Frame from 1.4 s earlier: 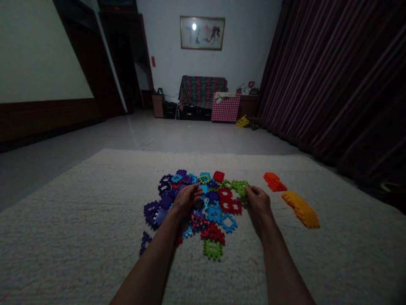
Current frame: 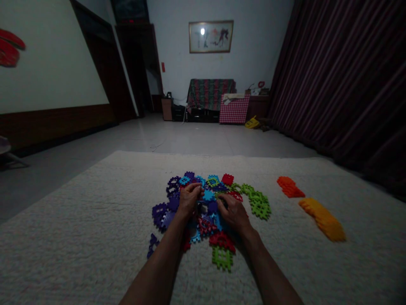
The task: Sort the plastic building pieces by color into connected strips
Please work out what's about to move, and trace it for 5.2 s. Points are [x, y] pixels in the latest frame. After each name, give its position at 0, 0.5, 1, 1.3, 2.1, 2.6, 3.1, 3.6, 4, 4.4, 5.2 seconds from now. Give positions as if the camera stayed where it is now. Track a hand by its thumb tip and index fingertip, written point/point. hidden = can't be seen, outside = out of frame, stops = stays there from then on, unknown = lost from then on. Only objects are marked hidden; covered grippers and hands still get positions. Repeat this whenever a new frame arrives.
green gear frame piece: [213, 182] [214, 181] [212, 188] [211, 191] [213, 199] [219, 193] [220, 193] [267, 192] hidden hidden hidden
green open frame piece: [219, 202] [223, 198] [223, 202] [220, 198] [222, 201] [220, 198] [220, 197] [267, 194] hidden hidden hidden
left hand: [203, 186]/[202, 184] [214, 184]/[213, 178] [208, 188]/[211, 184] [205, 193]/[211, 186] [207, 199]/[213, 193] [216, 192]/[219, 189] [217, 196]/[221, 188] [215, 198]/[221, 195] [217, 210]/[221, 202] [210, 202]/[214, 197] [215, 202]/[217, 197]
right hand: [220, 200]/[216, 199] [231, 198]/[226, 196] [230, 200]/[223, 197] [229, 204]/[220, 197] [229, 207]/[221, 200] [226, 191]/[222, 188] [222, 195]/[221, 188] [268, 192]/[270, 188] [254, 191]/[251, 184] [224, 207]/[219, 205] [225, 211]/[226, 204]

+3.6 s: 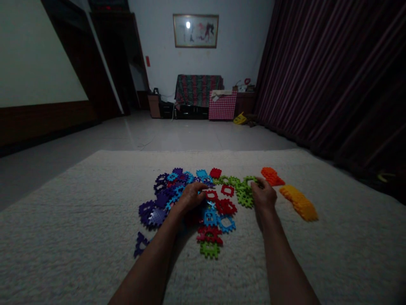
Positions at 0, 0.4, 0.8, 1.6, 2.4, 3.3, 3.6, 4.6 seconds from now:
green square window piece: [210, 249] [210, 249] [210, 249] [210, 249] [210, 249] [215, 237] [217, 234] [214, 217]
green toothed piece: hidden hidden hidden [212, 201] [221, 206] [222, 219] [221, 217] [216, 212]
left hand: [203, 192]/[209, 189] [206, 203]/[209, 195] [198, 196]/[202, 192] [203, 196]/[206, 191] [213, 241]/[211, 234] [215, 251]/[217, 230] [216, 235]/[217, 232] [215, 220]/[210, 227]
right hand: [252, 182]/[254, 179] [239, 182]/[237, 176] [212, 200]/[207, 199] [213, 204]/[214, 197] [223, 206]/[219, 202] [223, 216]/[219, 211] [223, 212]/[219, 206] [222, 212]/[218, 209]

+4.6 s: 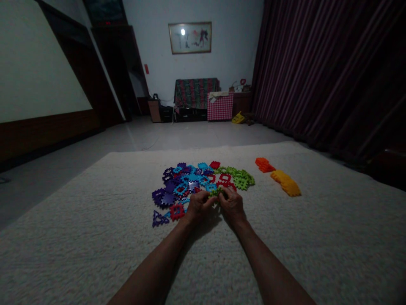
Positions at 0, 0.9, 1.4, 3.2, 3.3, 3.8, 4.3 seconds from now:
green square window piece: [214, 195] [214, 192] [250, 179] [250, 180] [249, 180] hidden hidden
green toothed piece: [216, 192] [215, 190] [251, 177] hidden hidden hidden hidden
left hand: [215, 197]/[211, 203] [211, 194]/[213, 194] [207, 197]/[213, 193] unknown
right hand: [221, 192]/[218, 191] [222, 191]/[216, 187] [254, 175]/[250, 172] [248, 177]/[247, 176] [248, 177]/[248, 176] [238, 186]/[242, 172] [241, 185]/[243, 171]

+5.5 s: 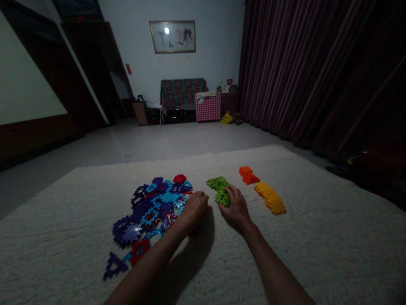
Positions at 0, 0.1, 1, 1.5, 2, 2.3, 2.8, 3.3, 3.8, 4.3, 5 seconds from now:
bunch of green gear pieces: [220, 191] [220, 190] [219, 189] [222, 193] [224, 197] [225, 197] [226, 200] stops
green square frame: hidden hidden hidden hidden hidden hidden [229, 186] [235, 180] [235, 186] [232, 179] [231, 176]
left hand: [207, 205]/[209, 201] [209, 199]/[212, 193] [209, 190]/[212, 182] [211, 183]/[211, 178] [213, 184]/[216, 181] [214, 184]/[216, 183] [213, 180]/[217, 185] [214, 181]/[217, 188] [215, 181]/[217, 188] [215, 181]/[217, 187] [211, 180]/[212, 177]
right hand: [221, 203]/[223, 188] [221, 203]/[223, 188] [222, 203]/[223, 189] [225, 184]/[227, 177] [226, 187]/[225, 182] [227, 187]/[228, 184] [226, 185]/[225, 185] [236, 180]/[235, 177] [241, 190]/[234, 180] [235, 184]/[230, 176] [227, 178]/[231, 175]

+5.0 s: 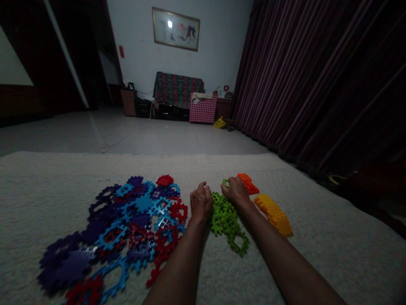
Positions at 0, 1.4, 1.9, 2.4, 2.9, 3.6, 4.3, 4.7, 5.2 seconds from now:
green square frame: hidden [232, 194] [230, 193] [231, 193] [226, 177] [226, 180] stops
green square lattice piece: hidden hidden hidden hidden hidden hidden [217, 196] [221, 194] [231, 193]
right hand: [223, 185]/[227, 182] [235, 191]/[234, 189] [225, 193]/[235, 187] [227, 197]/[231, 189] [224, 182]/[228, 177] [224, 185]/[229, 180] [218, 196]/[217, 197] [224, 191]/[224, 193] [236, 197]/[233, 194]

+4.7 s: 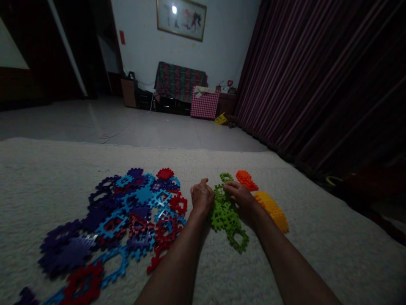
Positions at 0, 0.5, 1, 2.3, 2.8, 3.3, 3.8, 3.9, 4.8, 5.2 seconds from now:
green square lattice piece: [221, 190] [231, 189] [231, 194] [227, 174] stops
left hand: [206, 186]/[207, 179] [206, 187]/[207, 180] [206, 187]/[207, 180] [206, 187]/[207, 180] [207, 187]/[208, 180] [207, 188]/[210, 182] [211, 192]/[212, 184] [211, 192]/[213, 185] [209, 191]/[212, 185] [213, 195]/[217, 188]
right hand: [224, 187]/[224, 188] [236, 193]/[232, 190] [228, 195]/[232, 192] [228, 183]/[225, 177] [238, 194]/[237, 190] [235, 214]/[233, 207] [234, 214]/[232, 209] [234, 214]/[232, 209] [237, 216]/[233, 210] [238, 216]/[234, 211]

